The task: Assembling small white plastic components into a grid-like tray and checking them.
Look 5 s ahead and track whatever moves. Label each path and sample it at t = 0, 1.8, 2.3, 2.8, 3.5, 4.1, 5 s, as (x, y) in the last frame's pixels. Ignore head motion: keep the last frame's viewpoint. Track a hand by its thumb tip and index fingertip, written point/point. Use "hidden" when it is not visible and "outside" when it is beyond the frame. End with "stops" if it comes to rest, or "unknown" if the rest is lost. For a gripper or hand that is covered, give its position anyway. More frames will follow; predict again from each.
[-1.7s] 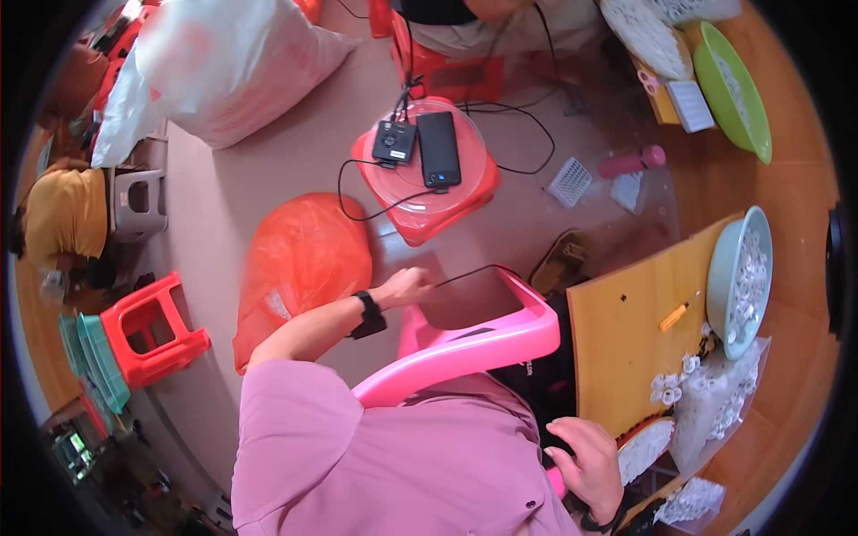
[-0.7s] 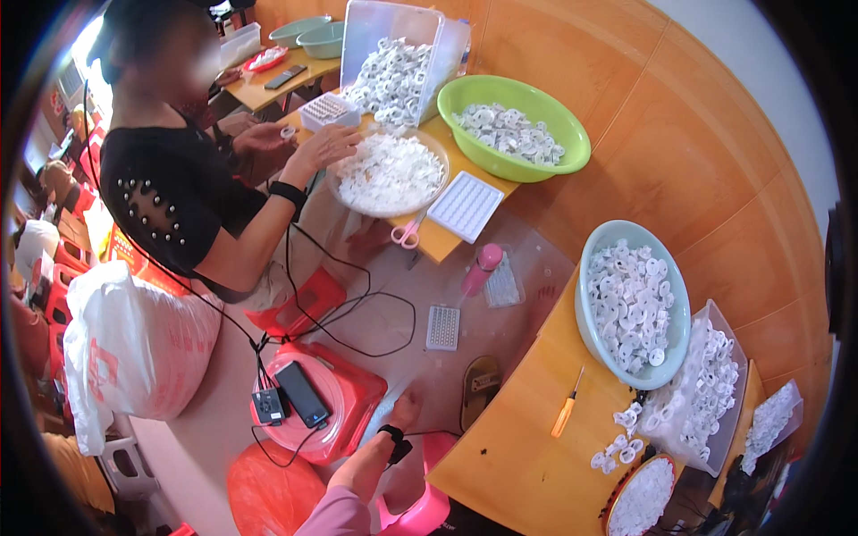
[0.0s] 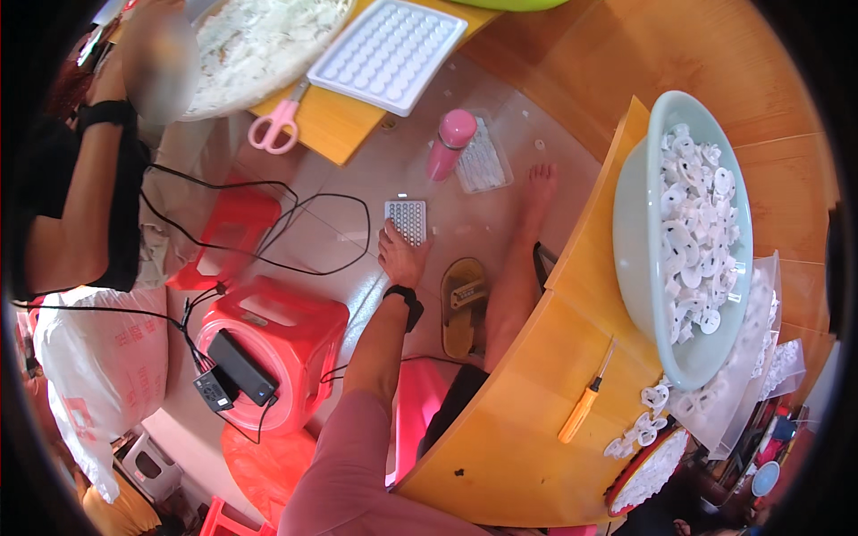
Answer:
stack of white trays filled with button cells: (405, 222) (406, 310) stops
left hand: (428, 243)/(388, 220) (409, 292)/(394, 273) (399, 313)/(377, 286) (407, 317)/(382, 291) (406, 314)/(384, 294) (408, 313)/(391, 297) (410, 314)/(393, 298)
right hand: outside/(502, 530) (516, 531)/(518, 519) unknown

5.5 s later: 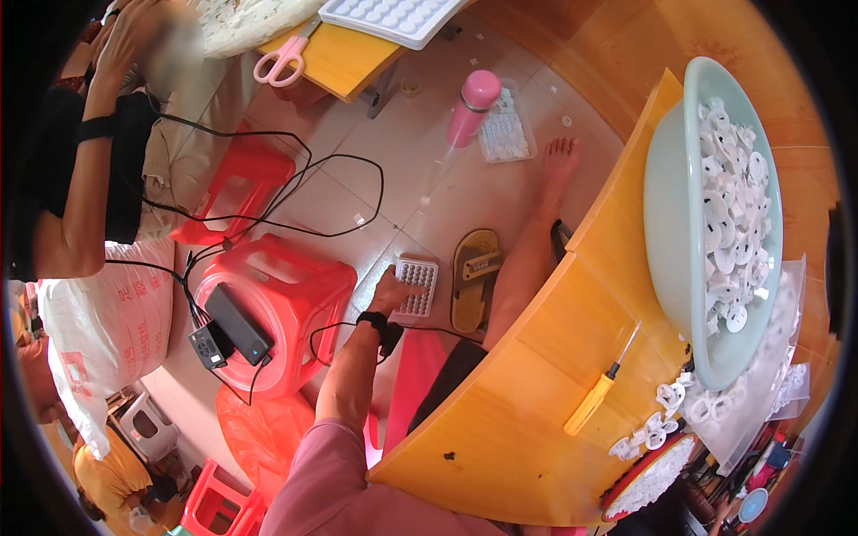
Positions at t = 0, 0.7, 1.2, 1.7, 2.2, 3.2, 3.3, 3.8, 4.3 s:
stack of white trays filled with button cells: (413, 287) (399, 287) (372, 283) (276, 397) outside (541, 493) (539, 496) (534, 510) (544, 494)
left hand: (423, 290)/(405, 271) (408, 288)/(404, 273) (375, 276)/(381, 262) (260, 372)/(275, 334) (396, 531)/(406, 491) (434, 473)/(434, 444) (400, 435)/(391, 408) (492, 494)/(562, 476) unknown

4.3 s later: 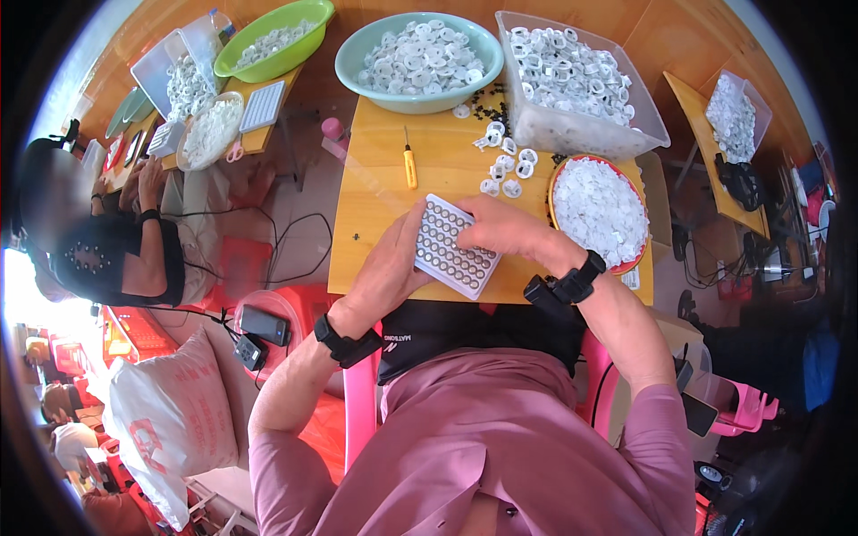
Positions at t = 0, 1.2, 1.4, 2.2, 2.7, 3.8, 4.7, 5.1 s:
stack of white trays filled with button cells: (456, 247) (476, 231) (476, 231) (476, 231) (476, 231) (476, 231) (476, 231) (482, 238)
right hand: (460, 242)/(451, 235) (506, 277)/(539, 219) (507, 275)/(539, 220) (485, 248)/(461, 196) (482, 259)/(463, 200) (532, 289)/(533, 213) (541, 284)/(560, 205) (512, 291)/(534, 226)

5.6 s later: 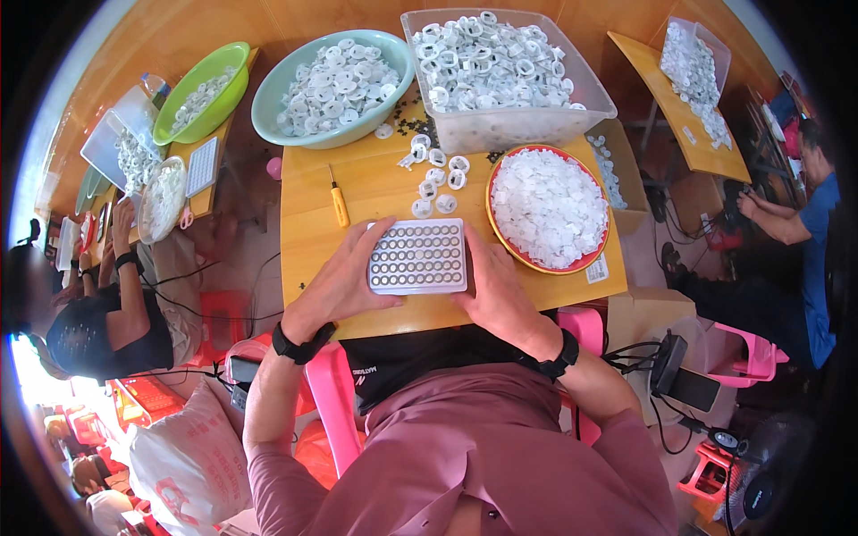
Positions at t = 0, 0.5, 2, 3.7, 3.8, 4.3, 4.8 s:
left hand: (394, 304)/(392, 219) (397, 295)/(377, 215) (383, 297)/(369, 218) (319, 255)/(315, 245) (328, 250)/(320, 242) (315, 264)/(316, 256) (322, 272)/(320, 261)
right hand: (453, 292)/(464, 223) (452, 271)/(452, 208) (665, 173)/(665, 172) (554, 282)/(566, 268) (558, 279)/(572, 266) (546, 291)/(560, 272) (545, 291)/(548, 283)

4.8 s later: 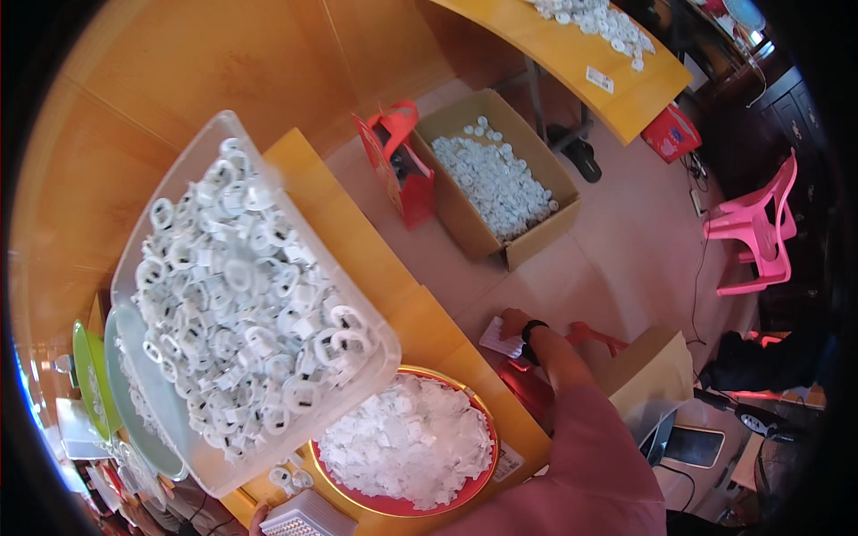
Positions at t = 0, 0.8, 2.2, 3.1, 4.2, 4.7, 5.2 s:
stack of empty white grid trays: (501, 336) (507, 404) outside outside outside outside outside
left hand: outside/(265, 517) outside outside/(244, 526) outside/(254, 533) outside outside/(267, 534) outside
right hand: (501, 340)/(502, 324) (560, 423)/(474, 153) outside outside outside outside outside/(270, 526)

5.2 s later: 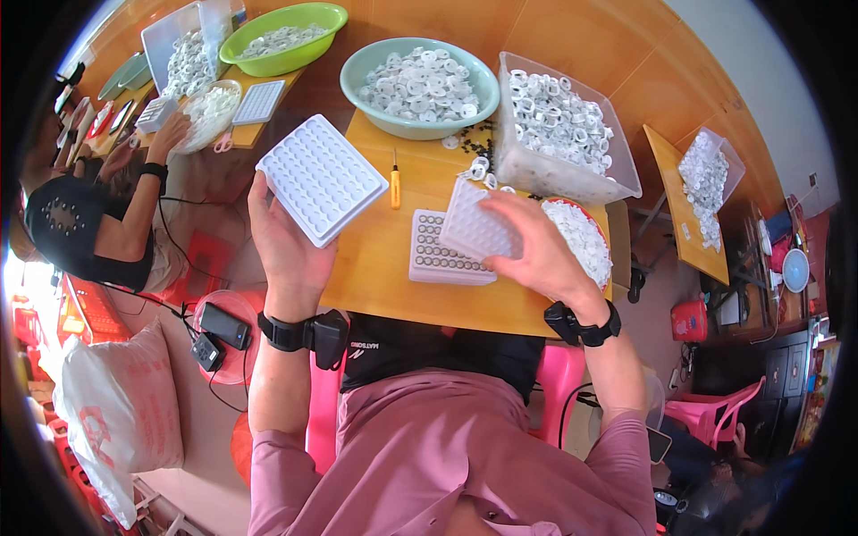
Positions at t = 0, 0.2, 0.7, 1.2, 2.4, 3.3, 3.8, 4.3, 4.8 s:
stack of white trays filled with button cells: (445, 251) (445, 251) (445, 251) (445, 251) (445, 251) (445, 251) (445, 251) (451, 297) (439, 299)
stack of empty white grid trays: (322, 180) (320, 187) (352, 192) (584, 161) (544, 323) hidden hidden hidden hidden
single translucent white grid tray: (481, 224) (450, 238) (452, 244) (487, 245) (401, 268) (439, 256) (447, 243) (447, 288) (435, 293)
left hand: (262, 171)/(309, 144) (264, 178)/(305, 152) (310, 178)/(337, 149) (524, 175)/(515, 145) (412, 291)/(415, 254) (413, 240)/(398, 225) (426, 234)/(414, 222) (412, 333)/(427, 278) (387, 318)/(417, 297)
right hand: (493, 264)/(486, 203) (472, 271)/(454, 220) (471, 261)/(460, 214) (601, 204)/(593, 186) (551, 327)/(556, 326) (643, 219)/(633, 228) (479, 241)/(472, 245) (471, 315)/(492, 254) (458, 332)/(461, 280)

